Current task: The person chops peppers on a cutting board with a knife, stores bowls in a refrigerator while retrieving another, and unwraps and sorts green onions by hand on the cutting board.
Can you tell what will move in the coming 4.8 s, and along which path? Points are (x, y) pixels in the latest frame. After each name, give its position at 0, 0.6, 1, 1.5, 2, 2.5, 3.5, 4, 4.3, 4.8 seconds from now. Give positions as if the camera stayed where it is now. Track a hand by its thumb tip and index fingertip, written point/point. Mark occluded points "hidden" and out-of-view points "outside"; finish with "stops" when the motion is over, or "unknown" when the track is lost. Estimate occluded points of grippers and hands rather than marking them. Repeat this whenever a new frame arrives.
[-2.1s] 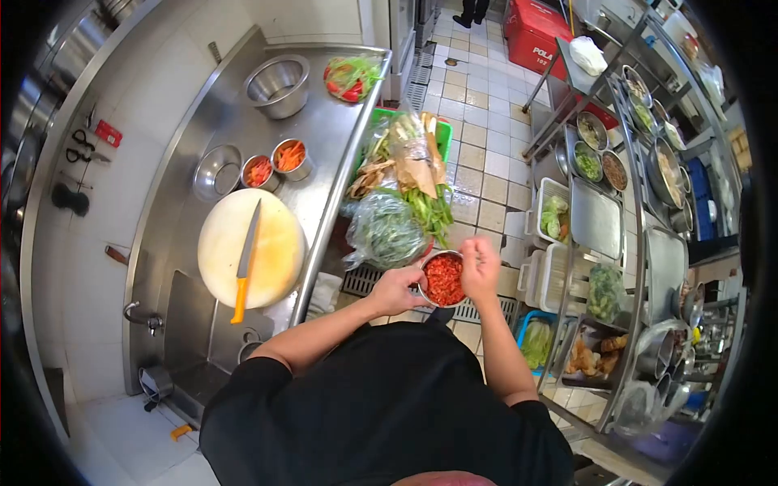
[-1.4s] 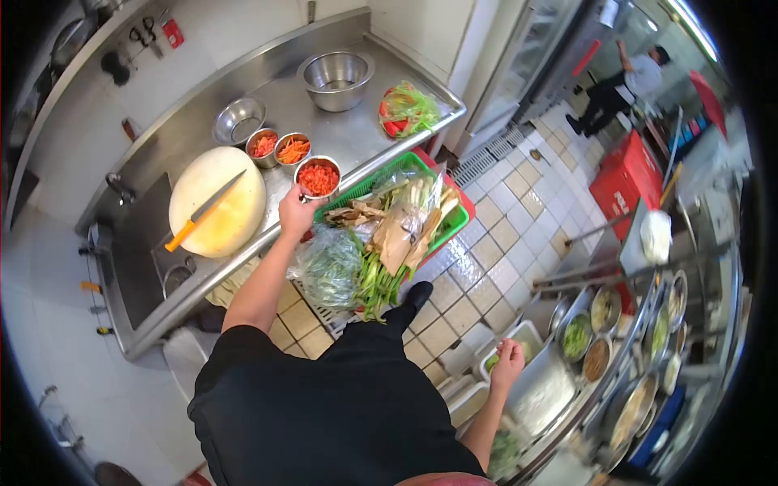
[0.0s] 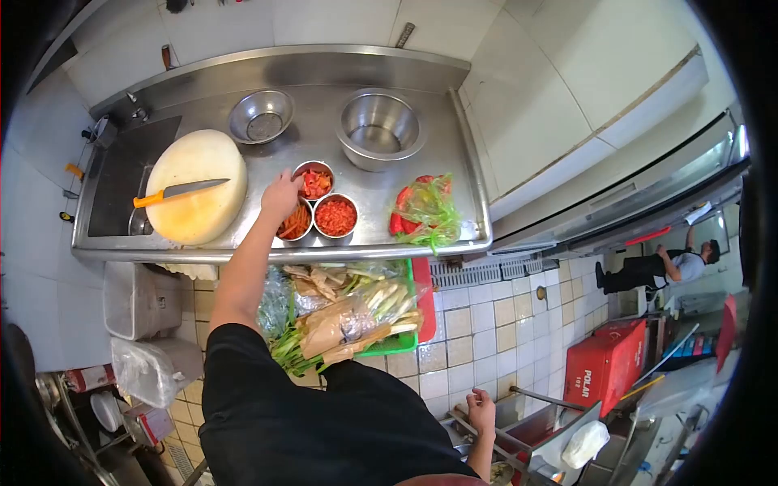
steel cup of diced red peppers: (336, 216) (348, 193) (435, 208) (507, 294) (507, 300) (571, 255) (607, 230) (631, 223) (625, 198) (602, 188)
steel cup of orange vegetable strips: (292, 221) (316, 227) (414, 261) (491, 339) (499, 341) (571, 287) (603, 256) (616, 228) (609, 207) hidden
steel cup of red pepper slices: (314, 182) (312, 178) (395, 209) (485, 298) (491, 306) (565, 251) (600, 215) (625, 201) hidden hidden
glass refrigerator door: (614, 198) (614, 198) (618, 194) (621, 207) (630, 289) (674, 253) stops
steel bowl of minced meat: hidden hidden (615, 191) (615, 191) (615, 191) (615, 191) (615, 196) (585, 286) (589, 281) (592, 275)
left hand: (293, 192)/(301, 185) (321, 204)/(325, 203) (408, 238)/(411, 228) (490, 321)/(493, 313) (495, 322)/(495, 315) (564, 270)/(565, 264) (599, 239)/(601, 237) (622, 219)/(624, 221) (616, 198)/(617, 197) (606, 172)/(604, 166)
right hand: (469, 396)/(474, 391) (515, 353)/(520, 345) (592, 216)/(591, 207) (593, 240)/(594, 231) (575, 324)/(579, 325) (570, 310)/(567, 310) (621, 207)/(619, 204) (595, 294)/(597, 292) (599, 287)/(601, 287) (603, 283)/(604, 282)

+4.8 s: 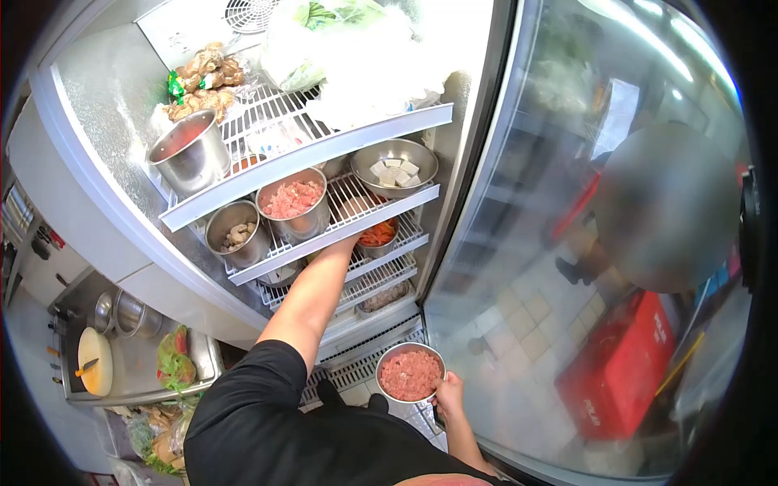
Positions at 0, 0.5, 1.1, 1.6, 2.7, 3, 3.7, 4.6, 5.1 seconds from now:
steel bowl of minced meat: (410, 373) (420, 357) (386, 231) (385, 214) hidden hidden hidden hidden hidden
left hand: (365, 211)/(365, 201) (362, 204)/(358, 196) (318, 370)/(312, 359) outside outside outside (96, 447)/(94, 445) (82, 376)/(78, 363) (70, 352)/(72, 349)
right hand: (433, 381)/(434, 379) (439, 368)/(443, 364) (402, 237)/(405, 234) (406, 397)/(409, 406) (294, 438)/(298, 437) (159, 436)/(170, 435) (141, 425)/(147, 425) (110, 328)/(116, 334) (102, 297)/(117, 308)

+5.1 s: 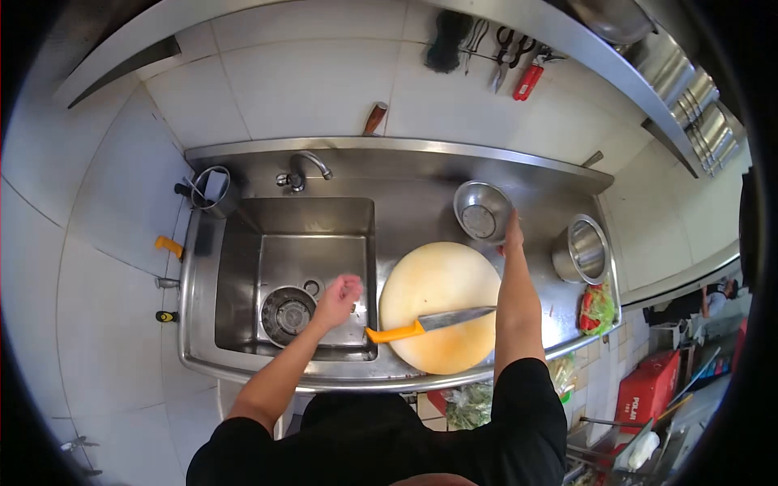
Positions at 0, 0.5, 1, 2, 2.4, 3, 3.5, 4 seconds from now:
shallow steel strainer bowl: (484, 213) (385, 208) (397, 273) (546, 318) stops
left hand: (358, 288)/(355, 278) (327, 245)/(323, 231) (345, 284)/(360, 251) (427, 289)/(426, 282) (288, 194)/(279, 195) (285, 171)/(285, 183) stops
right hand: (511, 210)/(506, 229) (423, 233)/(425, 227) (513, 332)/(512, 322) (544, 364)/(542, 362) (404, 277)/(407, 272) (332, 196)/(335, 200) (324, 183)/(326, 187) (368, 207)/(371, 204)

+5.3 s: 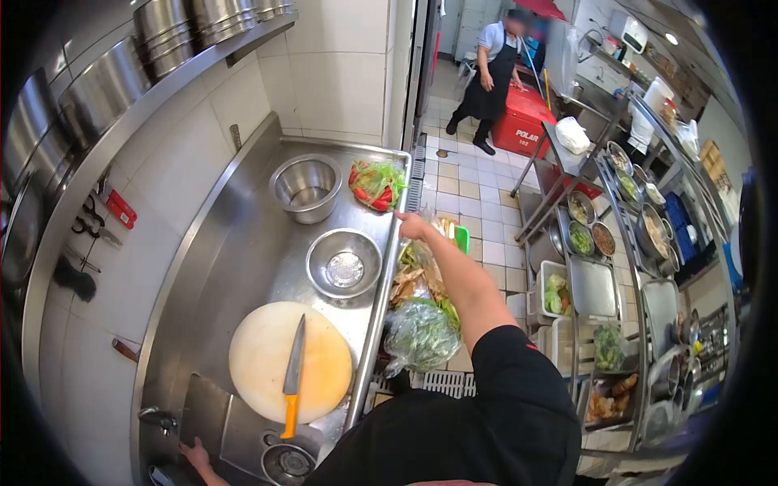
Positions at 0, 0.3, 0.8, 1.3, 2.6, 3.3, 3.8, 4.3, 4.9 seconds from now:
paper-wrapped bunch of green onions: (432, 261) (432, 261) (432, 261) (432, 261) (442, 279) (454, 271) (464, 281) (443, 290) (428, 307)
clear plastic bag: (425, 243) (425, 243) (425, 243) (425, 243) (433, 253) (439, 243) (442, 247) (409, 253) (397, 232)
left hand: (195, 438)/(178, 440) (242, 394)/(215, 384) (352, 346)/(337, 327) (365, 358)/(355, 343) (426, 351)/(418, 333) (330, 287)/(321, 285) (332, 293)/(318, 282) (444, 278)/(435, 273) (433, 294)/(430, 290)
right hand: (401, 230)/(393, 211) (391, 220)/(397, 215) (373, 231)/(375, 226) (388, 225)/(386, 219) (438, 270)/(462, 259) (452, 264)/(453, 266) (471, 276)/(464, 272) (454, 297)/(446, 274) (428, 222)/(430, 221)

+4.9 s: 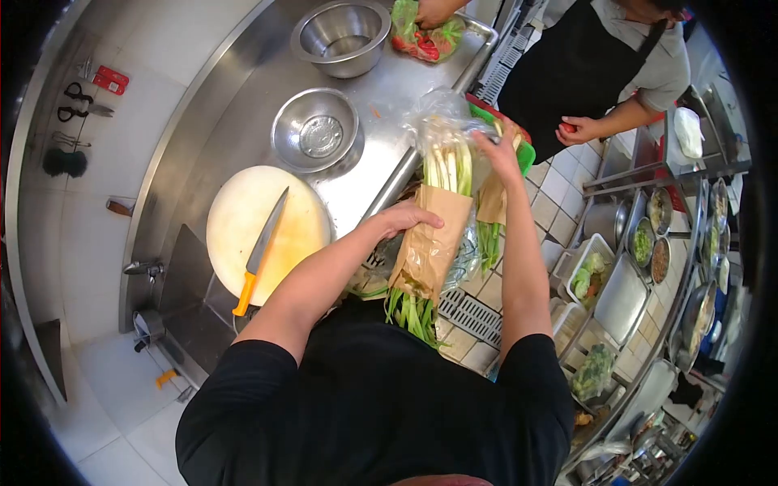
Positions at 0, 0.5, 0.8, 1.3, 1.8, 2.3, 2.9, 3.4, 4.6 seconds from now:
yellow-handled knife: (260, 250) (260, 250) (260, 250) (260, 250) (260, 250) (260, 251) (205, 296) (192, 324) (267, 267)
paper-wrapped bunch of green onions: (434, 233) (418, 241) (396, 227) (345, 217) (248, 240) (266, 225) (273, 215) (244, 250) (236, 237)
clear plastic bag: (442, 119) (491, 162) (488, 157) (458, 167) stops
left hand: (443, 225)/(446, 213) (415, 237)/(427, 223) (387, 230)/(408, 205) (271, 203)/(281, 191) (233, 238)/(244, 222) (240, 299)/(231, 290) (206, 333)/(209, 333) (195, 355)/(201, 353) (219, 264)/(194, 257)
right hand: (482, 125)/(488, 124) (517, 156)/(524, 169) (537, 158)/(558, 174) (365, 231)/(347, 197) (248, 265)/(234, 201) (265, 237)/(259, 193) (259, 234)/(255, 188) (184, 310)/(182, 307) (220, 245)/(220, 199)

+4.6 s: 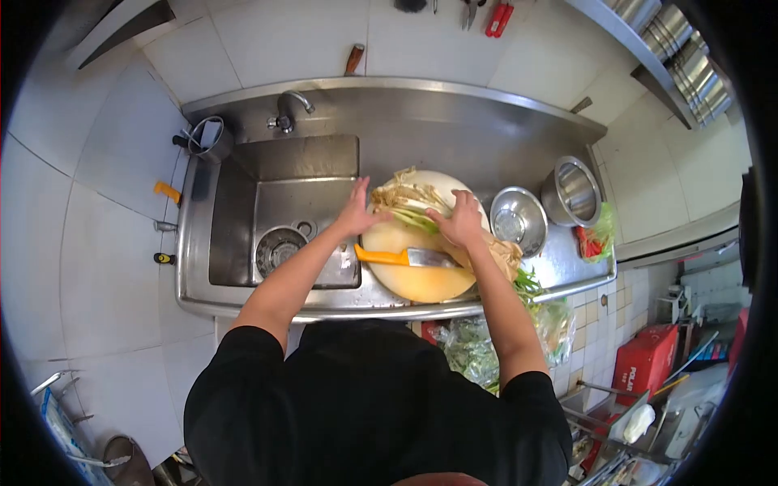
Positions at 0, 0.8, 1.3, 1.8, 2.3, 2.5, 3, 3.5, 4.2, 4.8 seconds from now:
left hand: (389, 214)/(365, 178) (391, 224)/(384, 183) (423, 235)/(448, 196) (419, 216)/(428, 208) (407, 229)/(431, 203) (410, 219)/(418, 192) (397, 202)/(399, 191) (403, 197)/(403, 183) (386, 211)/(382, 200) (400, 277)/(400, 258)
right hand: (425, 214)/(456, 190) (404, 202)/(411, 188) (438, 249)/(454, 208) (444, 236)/(470, 198) (456, 243)/(455, 212) (439, 226)/(451, 204) (446, 214)/(449, 213) (457, 206)/(454, 208) (421, 234)/(429, 219) (444, 249)/(456, 211)

